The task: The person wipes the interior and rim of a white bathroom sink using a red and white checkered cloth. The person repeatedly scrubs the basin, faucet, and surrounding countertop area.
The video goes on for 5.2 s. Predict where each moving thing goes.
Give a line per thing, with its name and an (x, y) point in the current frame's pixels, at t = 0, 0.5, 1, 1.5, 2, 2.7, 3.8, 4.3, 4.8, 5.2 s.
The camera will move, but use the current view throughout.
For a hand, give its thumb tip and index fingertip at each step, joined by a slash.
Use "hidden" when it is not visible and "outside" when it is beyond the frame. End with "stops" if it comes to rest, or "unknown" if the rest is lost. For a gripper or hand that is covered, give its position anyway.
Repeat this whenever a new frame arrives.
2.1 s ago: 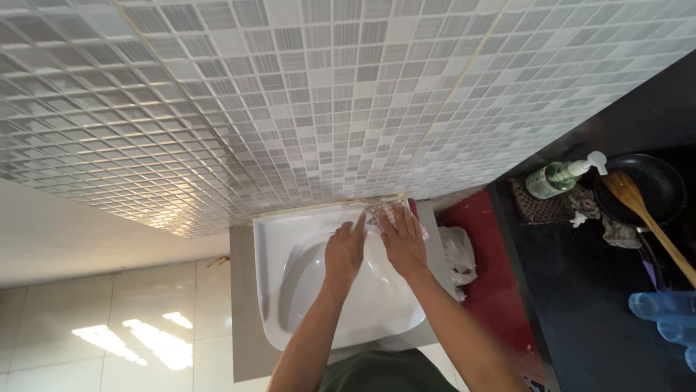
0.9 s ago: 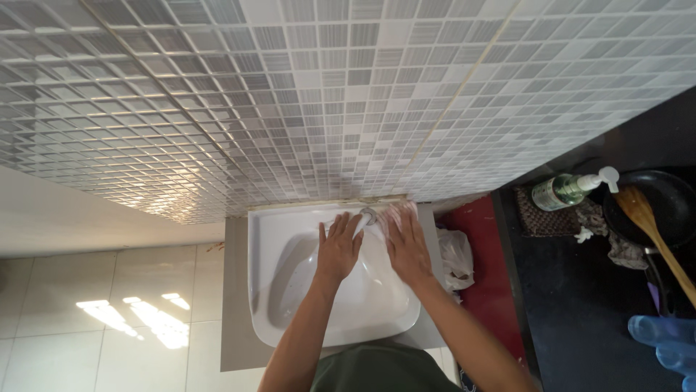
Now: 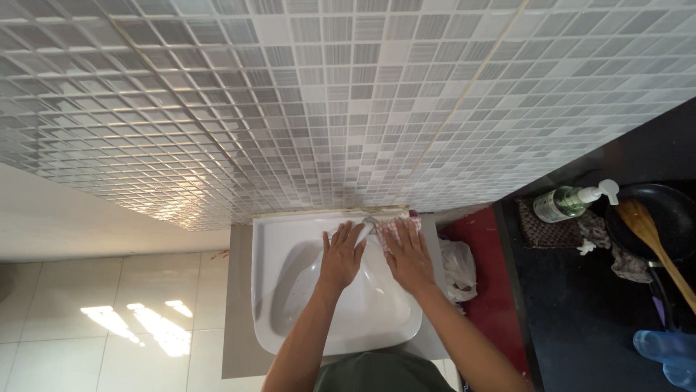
red and white checkered cloth: (400, 231) (400, 232) (403, 231) (401, 222) (393, 220) (398, 243) (398, 231) (402, 247) (391, 224) (396, 238)
right hand: (387, 251)/(386, 228) (386, 249)/(389, 225) (390, 248)/(396, 225) (391, 236)/(392, 215) (378, 237)/(382, 215) (387, 265)/(391, 240) (382, 249)/(391, 225) (395, 267)/(400, 246) (379, 241)/(385, 218) (380, 258)/(391, 235)

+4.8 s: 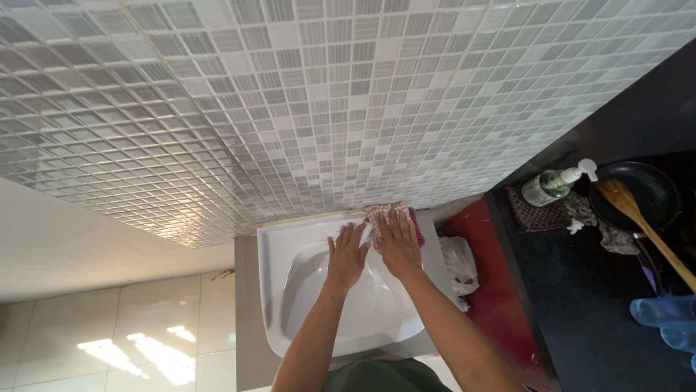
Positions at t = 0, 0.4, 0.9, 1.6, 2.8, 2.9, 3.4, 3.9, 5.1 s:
red and white checkered cloth: (389, 221) (396, 235) (398, 235) (405, 260) (418, 284) (419, 298) (390, 314) (393, 322) (372, 323)
left hand: (368, 244)/(362, 224) (368, 245)/(362, 224) (365, 256)/(363, 223) (358, 259)/(361, 223) (355, 322)/(348, 303) (356, 320)/(349, 303) (351, 317)/(346, 310) (343, 322)/(342, 307) (340, 319)/(344, 303)
right hand: (380, 239)/(383, 216) (383, 256)/(390, 232) (388, 253)/(394, 228) (400, 283)/(401, 257) (408, 306)/(422, 279) (404, 310)/(421, 287) (389, 318)/(387, 300) (389, 335)/(385, 312) (371, 330)/(370, 314)

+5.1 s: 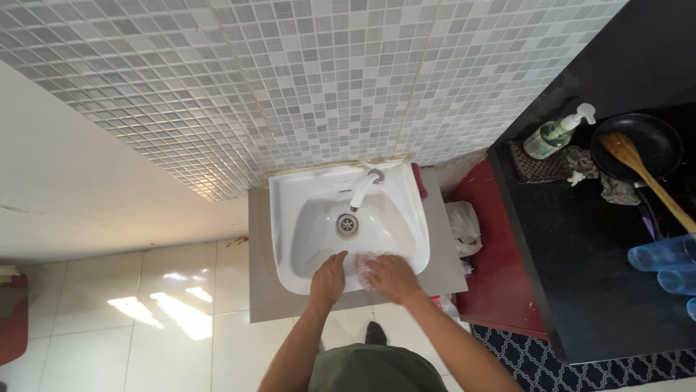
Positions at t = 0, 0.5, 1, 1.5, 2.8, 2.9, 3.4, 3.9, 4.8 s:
red and white checkered cloth: (370, 269) (342, 275) (320, 266) (309, 265) (280, 235) (280, 237) (281, 235) (277, 239) (284, 249)
left hand: (339, 267)/(344, 253) (324, 261)/(330, 248) (312, 262)/(322, 246) (296, 261)/(305, 246) (294, 250)/(290, 227) (294, 254)/(280, 229) (290, 244)/(276, 223) (280, 258)/(272, 229) (295, 263)/(283, 240)
right hand: (368, 274)/(368, 261) (342, 282)/(344, 264) (316, 278)/(316, 267) (309, 290)/(313, 261) (325, 275)/(326, 269) (325, 274)/(327, 268) (327, 278)/(330, 268) stops

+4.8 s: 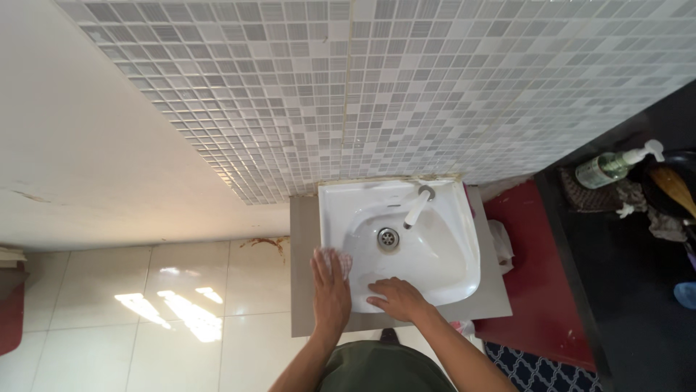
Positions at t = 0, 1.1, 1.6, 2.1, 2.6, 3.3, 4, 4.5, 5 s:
red and white checkered cloth: (333, 265) (336, 253) (332, 209) (334, 224) (332, 232) (330, 205) (331, 209) (330, 229) (333, 224)
left hand: (344, 280)/(333, 255) (342, 267)/(335, 243) (344, 220)/(333, 200) (339, 238)/(335, 216) (339, 249)/(333, 226) (340, 220)/(329, 200) (342, 223)/(334, 201) (350, 244)/(346, 221) (345, 241)/(341, 219)
right hand: (370, 300)/(370, 287) (381, 280)/(383, 282) (379, 285)/(379, 286) (381, 282)/(381, 282) (380, 276)/(379, 273) stops

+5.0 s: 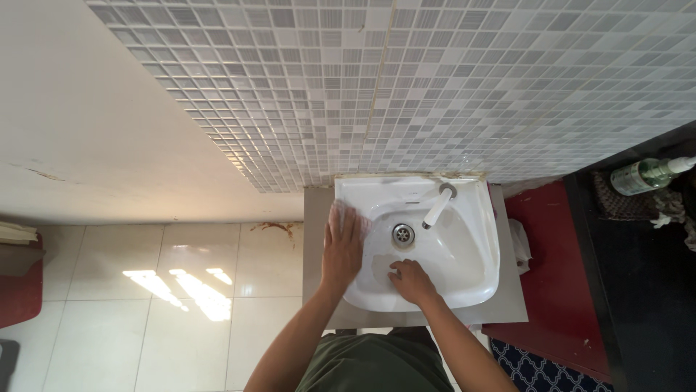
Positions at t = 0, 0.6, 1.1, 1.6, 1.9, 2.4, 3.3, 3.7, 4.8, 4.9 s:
red and white checkered cloth: (348, 221) (351, 225) (348, 223) (346, 197) (351, 225) (353, 196) (367, 197) (356, 237) (354, 276) (351, 262)
left hand: (359, 239)/(356, 216) (370, 252)/(376, 227) (365, 241)/(361, 215) (365, 213)/(352, 187) (379, 249)/(368, 216) (370, 211)/(357, 188) (368, 222)/(374, 196) (360, 265)/(364, 236) (351, 263)/(352, 261) (347, 260)/(345, 244)
right hand: (392, 275)/(393, 268) (391, 279)/(394, 269) (391, 277)/(393, 268) (391, 277)/(394, 269) (391, 277)/(393, 268) (391, 280)/(393, 270) (390, 280)/(392, 270) (389, 279)/(391, 268) (359, 276)/(362, 255) (353, 277)/(361, 256)

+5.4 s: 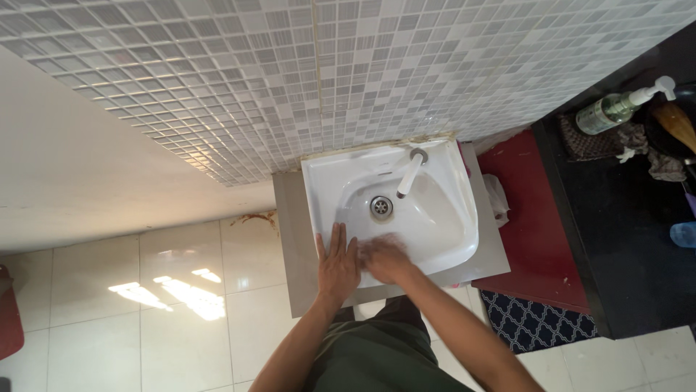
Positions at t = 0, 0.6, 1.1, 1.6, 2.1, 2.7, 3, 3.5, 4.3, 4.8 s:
red and white checkered cloth: (376, 250) (414, 244) (433, 236) (370, 260) (336, 220) (325, 170) (330, 191) (409, 161) (414, 175) (404, 193)
left hand: (356, 257)/(353, 239) (356, 258)/(349, 240) (363, 254)/(350, 241) (345, 254)/(335, 226) (324, 231)/(315, 208) (321, 230)/(308, 209) stops
right hand: (364, 262)/(361, 247) (394, 251)/(393, 237) (416, 246)/(413, 230) (373, 270)/(364, 250) (334, 233)/(345, 211) (319, 192)/(306, 169) (331, 214)/(320, 194) (404, 166)/(404, 154) (413, 177)/(429, 164) (413, 189)/(406, 190)

